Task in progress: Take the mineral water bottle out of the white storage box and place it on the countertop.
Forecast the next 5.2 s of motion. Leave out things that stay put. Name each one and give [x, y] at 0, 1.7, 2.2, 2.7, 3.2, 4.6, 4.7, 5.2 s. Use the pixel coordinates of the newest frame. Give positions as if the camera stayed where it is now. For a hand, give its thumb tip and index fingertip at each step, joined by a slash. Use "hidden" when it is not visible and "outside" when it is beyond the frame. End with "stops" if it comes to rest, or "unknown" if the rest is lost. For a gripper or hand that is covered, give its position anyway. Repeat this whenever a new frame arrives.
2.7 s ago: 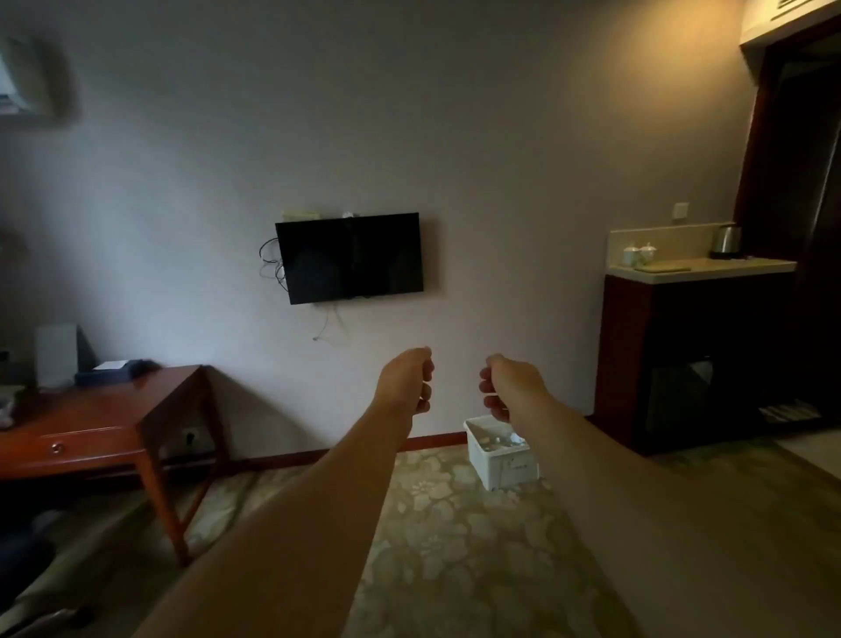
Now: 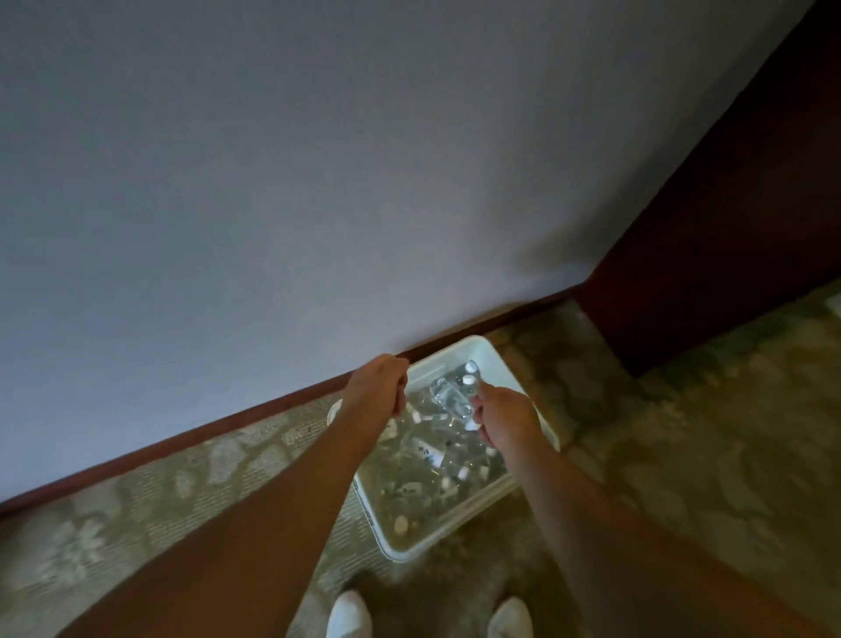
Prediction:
clear water bottle with white cap: hidden [392, 425] [405, 438] [578, 296] hidden hidden outside outside
clear water bottle with white cap: hidden [442, 435] [460, 418] [607, 317] outside outside outside outside
left hand: [402, 368]/[407, 386] [400, 447]/[393, 437] [422, 422]/[418, 422] [621, 277]/[591, 249] unknown
right hand: [479, 389]/[470, 404] [426, 426]/[423, 442] [445, 418]/[456, 407] [631, 298]/[626, 289] unknown

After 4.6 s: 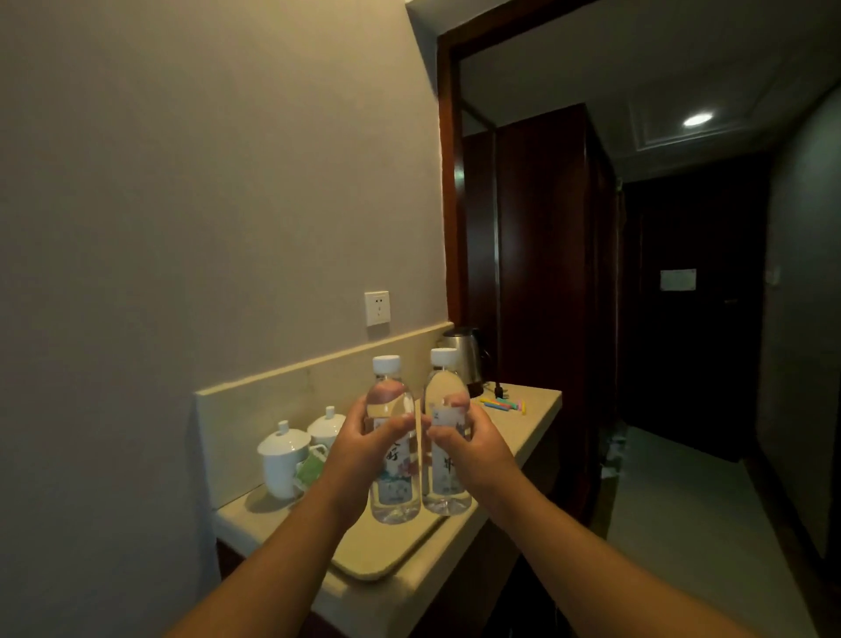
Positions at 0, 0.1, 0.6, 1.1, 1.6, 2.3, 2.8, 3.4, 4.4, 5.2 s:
clear water bottle with white cap: [392, 445] [394, 437] [330, 452] [333, 472] stops
clear water bottle with white cap: [445, 434] [442, 424] [370, 439] [366, 451] [365, 456] [366, 456] [358, 454] stops
left hand: [413, 417]/[397, 391] [417, 414]/[396, 390] [348, 427]/[330, 411] [353, 448]/[323, 432] [356, 454]/[321, 431] [360, 495]/[320, 458] [228, 487]/[245, 482] unknown
right hand: [429, 429]/[438, 405] [427, 424]/[432, 402] [356, 443]/[357, 420] [358, 454]/[344, 428] [358, 463]/[346, 435] [358, 465]/[344, 431] [397, 407]/[399, 388] outside unknown

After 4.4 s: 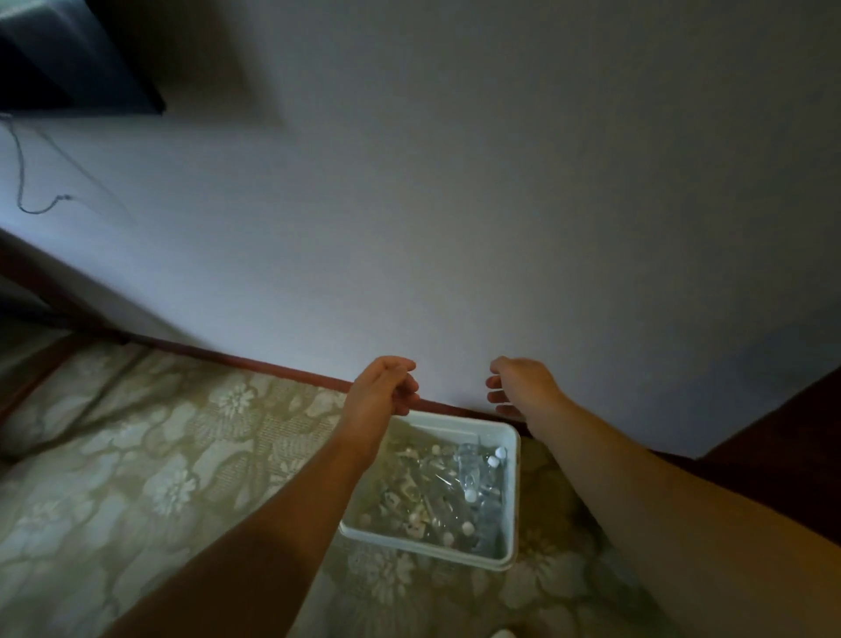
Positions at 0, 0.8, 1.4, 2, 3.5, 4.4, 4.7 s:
clear water bottle with white cap: hidden hidden [405, 504] [417, 465] outside hidden hidden
clear water bottle with white cap: [469, 470] [469, 470] [465, 472] [444, 457] hidden hidden hidden
left hand: [398, 370]/[413, 369] [418, 469]/[424, 467] [395, 514]/[416, 497] [425, 457]/[428, 448] unknown
right hand: [495, 365]/[489, 375] [476, 482]/[474, 479] [466, 490]/[459, 452] [446, 440]/[436, 449] unknown

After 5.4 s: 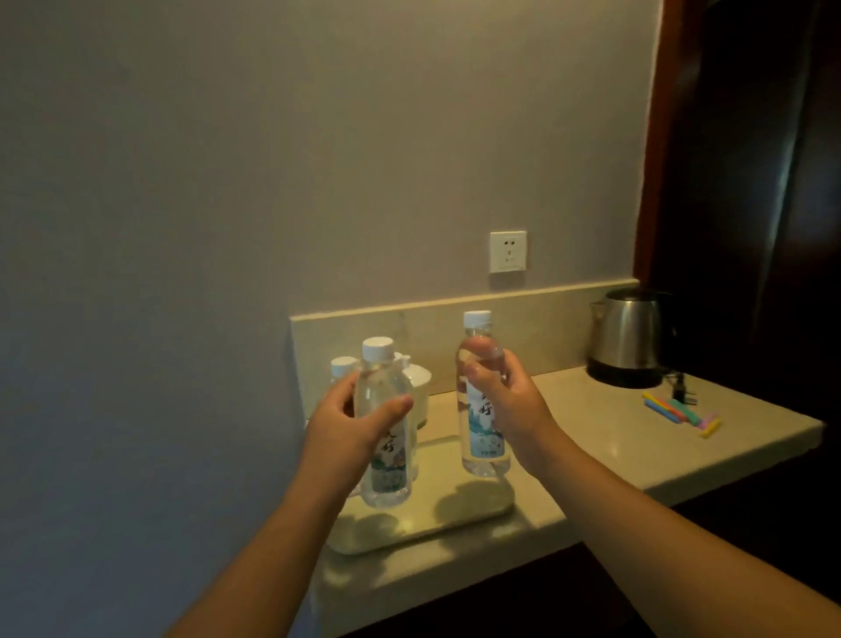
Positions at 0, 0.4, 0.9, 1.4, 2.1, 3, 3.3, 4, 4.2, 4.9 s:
clear water bottle with white cap: [384, 426] [355, 462] [346, 454] [349, 455] [352, 455] [353, 448] stops
clear water bottle with white cap: [482, 397] [436, 414] [442, 410] [442, 411] [444, 412] [442, 395] stops
left hand: [405, 396]/[388, 376] [368, 443]/[358, 419] [359, 448]/[341, 404] [372, 484]/[357, 454] [376, 481]/[360, 463] outside unknown
right hand: [463, 364]/[467, 346] [423, 400]/[426, 378] [429, 401]/[431, 380] [434, 446]/[431, 415] [437, 449]/[430, 419] [38, 546]/[17, 565] outside outside outside outside

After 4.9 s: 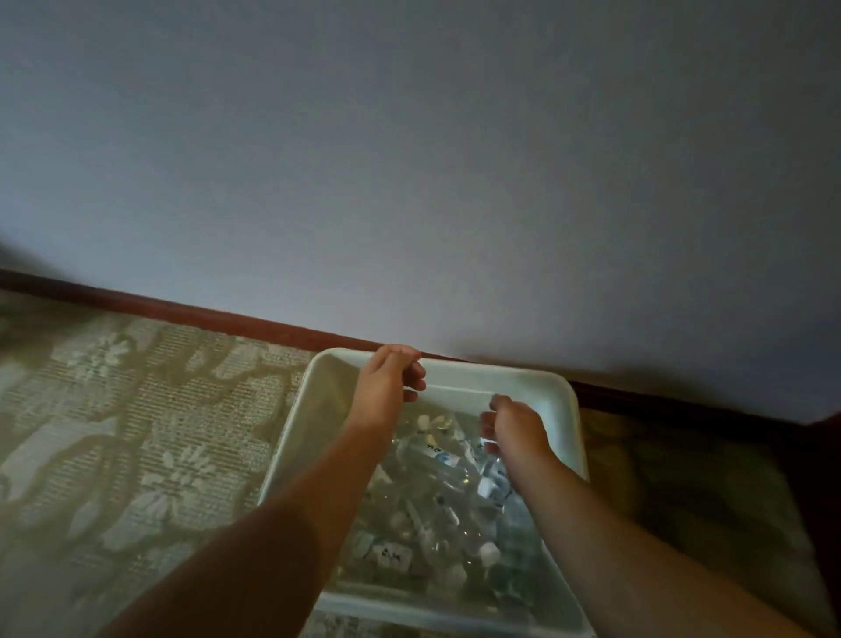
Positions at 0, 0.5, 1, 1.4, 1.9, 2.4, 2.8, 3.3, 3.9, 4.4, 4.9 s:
clear water bottle with white cap: [438, 460] [453, 463] [437, 441] [445, 375] hidden hidden hidden hidden hidden hidden hidden
clear water bottle with white cap: hidden [505, 468] [493, 448] [504, 411] outside hidden hidden hidden hidden hidden hidden
left hand: [406, 359]/[418, 362] [442, 467]/[463, 448] [447, 463]/[433, 428] [470, 366]/[458, 351] unknown
right hand: [494, 402]/[483, 417] [498, 453]/[503, 460] [478, 448]/[494, 447] [521, 356]/[492, 377] unknown

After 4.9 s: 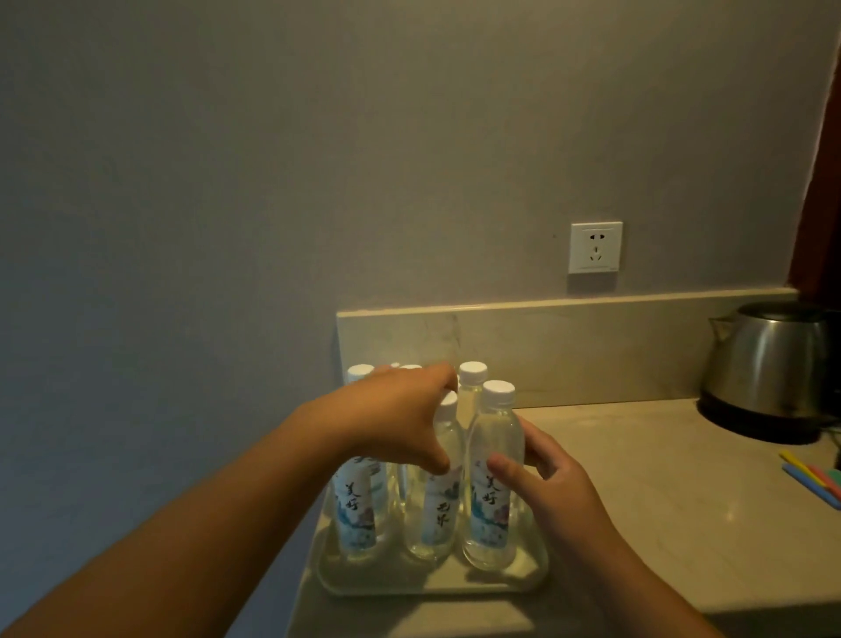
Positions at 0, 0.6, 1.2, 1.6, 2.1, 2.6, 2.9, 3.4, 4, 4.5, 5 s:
clear water bottle with white cap: [435, 480] [419, 478] [416, 483] [415, 477] [413, 472] [413, 472] [413, 472] hidden hidden hidden hidden
left hand: [450, 467]/[461, 389] [415, 415]/[447, 390] [408, 424]/[436, 392] [410, 415]/[437, 382] [417, 405]/[424, 356] [196, 439]/[227, 450] outside outside outside outside outside
right hand: [491, 456]/[500, 416] [475, 468]/[488, 420] [460, 499]/[483, 441] [458, 499]/[480, 453] [497, 466]/[510, 432] [381, 497]/[338, 518] [25, 536]/outside outside outside outside outside

